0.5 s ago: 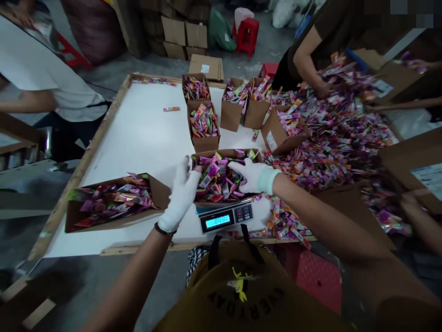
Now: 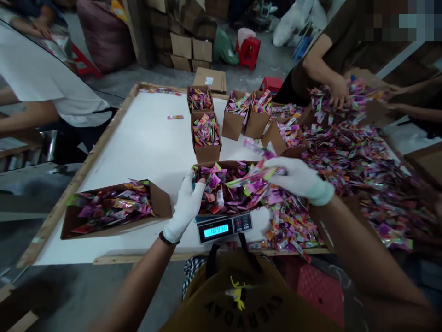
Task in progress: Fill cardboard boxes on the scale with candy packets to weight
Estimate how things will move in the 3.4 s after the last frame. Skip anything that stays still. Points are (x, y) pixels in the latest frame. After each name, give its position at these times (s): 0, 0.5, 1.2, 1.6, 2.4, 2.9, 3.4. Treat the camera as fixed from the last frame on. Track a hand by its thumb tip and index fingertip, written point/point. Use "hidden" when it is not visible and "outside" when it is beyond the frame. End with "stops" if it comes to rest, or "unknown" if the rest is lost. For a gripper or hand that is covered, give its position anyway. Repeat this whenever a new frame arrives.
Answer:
open cardboard box of candy: (114, 208) (114, 208) (114, 208) (114, 208) (103, 179) (92, 153) (92, 153)
handful of purple candy packets: (258, 177) (292, 176) hidden hidden hidden hidden hidden
small bunch of candy packets: hidden hidden (236, 174) (332, 159) hidden hidden hidden
left hand: (203, 179)/(199, 168) (158, 193)/(160, 188) (174, 209)/(175, 202) (173, 211)/(177, 212) unknown
right hand: (267, 178)/(261, 173) (288, 178)/(294, 158) (239, 172)/(231, 171) (324, 160)/(326, 152) (315, 171)/(319, 152) (203, 173)/(211, 180) (301, 175)/(302, 164)

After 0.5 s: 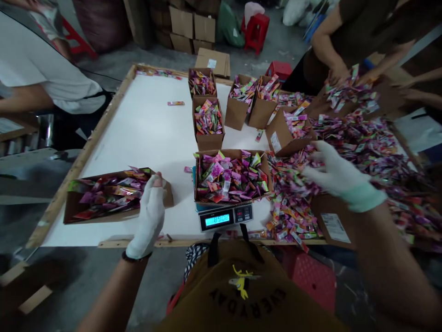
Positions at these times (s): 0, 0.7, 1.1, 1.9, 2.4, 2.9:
open cardboard box of candy: (114, 196) (114, 196) (114, 196) (100, 165) (85, 135) (85, 135)
small bunch of candy packets: hidden (240, 164) (345, 150) hidden hidden hidden
left hand: (158, 181)/(160, 177) (175, 198)/(176, 191) (174, 200)/(178, 201) unknown
right hand: (295, 169)/(302, 149) (243, 162)/(235, 161) (337, 151)/(339, 143) (322, 163)/(329, 144) (205, 162)/(213, 170) (310, 167)/(312, 155)

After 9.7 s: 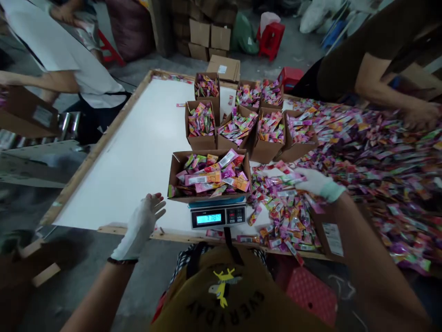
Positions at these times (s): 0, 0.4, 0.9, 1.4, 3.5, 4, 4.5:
cardboard box of pink and orange candy: (210, 176) (210, 176) (210, 176) (207, 177) (124, 164) stops
cardboard box of pink candy: (269, 135) (269, 135) (269, 135) (269, 135) (285, 180) (217, 175) (221, 173)
handful of pink candy packets: (283, 174) (288, 162) hidden hidden hidden hidden hidden
left hand: (151, 193)/(158, 197) (136, 200)/(144, 202) (141, 149)/(153, 148) (181, 174)/(179, 182) unknown
right hand: (292, 185)/(289, 178) (297, 173)/(289, 166) (265, 166)/(259, 155) (226, 181)/(222, 172) (310, 201)/(305, 195) (257, 173)/(252, 168) (259, 163)/(263, 150)

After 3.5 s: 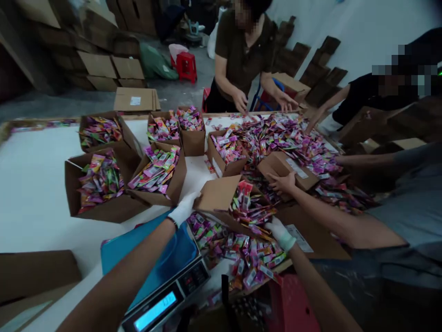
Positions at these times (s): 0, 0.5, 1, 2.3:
cardboard box of pink candy: (236, 206) (139, 259) (137, 263) (137, 263)
right hand: (263, 223)/(258, 216) (192, 231)/(187, 224) (172, 243)/(180, 211) unknown

